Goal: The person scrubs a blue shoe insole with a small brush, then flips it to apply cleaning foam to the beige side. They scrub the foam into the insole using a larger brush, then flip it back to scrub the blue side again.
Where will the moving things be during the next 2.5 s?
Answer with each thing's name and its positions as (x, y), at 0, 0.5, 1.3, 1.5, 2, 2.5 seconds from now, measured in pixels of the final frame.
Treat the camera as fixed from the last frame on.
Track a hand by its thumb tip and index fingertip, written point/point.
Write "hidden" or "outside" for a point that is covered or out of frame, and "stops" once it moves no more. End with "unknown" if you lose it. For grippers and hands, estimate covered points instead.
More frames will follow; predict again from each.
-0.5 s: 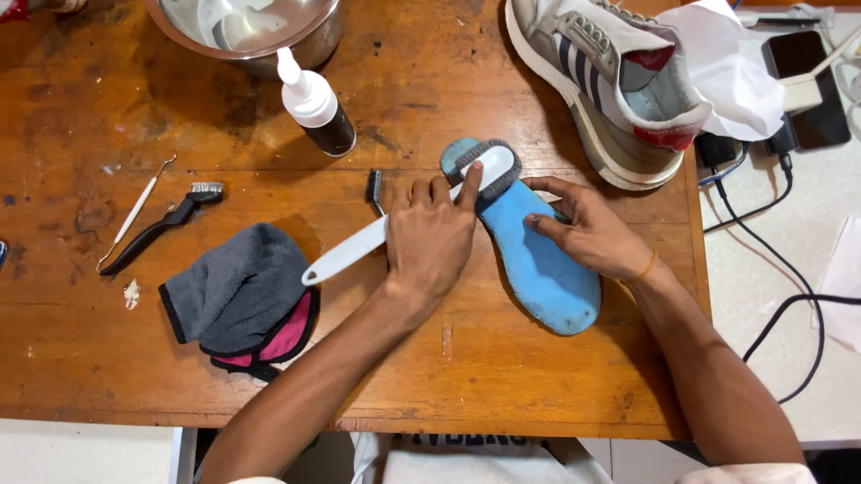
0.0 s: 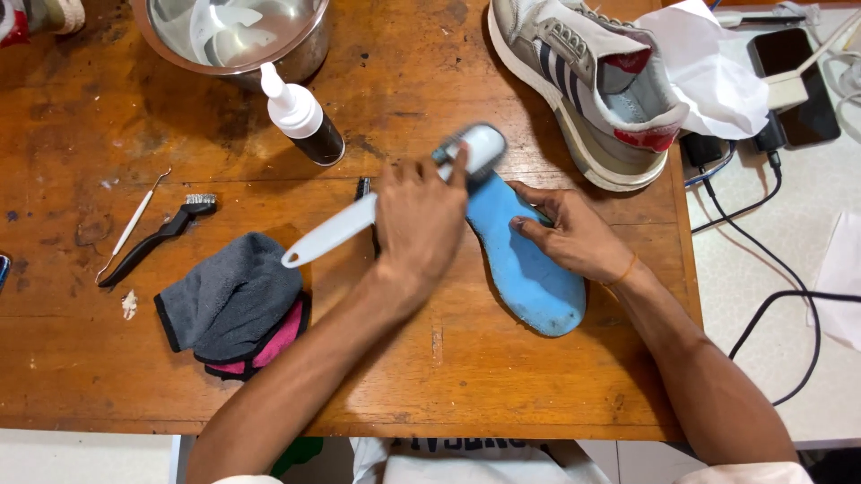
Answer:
white long-handled scrub brush: (393, 202) (356, 185) (379, 198) (374, 201) (358, 216) (67, 159)
blue shoe insole: (513, 242) (516, 240) (573, 145) (569, 148) (558, 154) (508, 205)
left hand: (440, 190)/(461, 157) (395, 169)/(407, 126) (405, 198)/(435, 153) (411, 194)/(432, 141) (392, 211)/(424, 174) (151, 41)/(142, 34)
right hand: (512, 228)/(505, 189) (514, 224)/(506, 179) (596, 162)/(584, 111) (596, 163)/(582, 107) (582, 166)/(570, 114) (525, 200)/(518, 167)

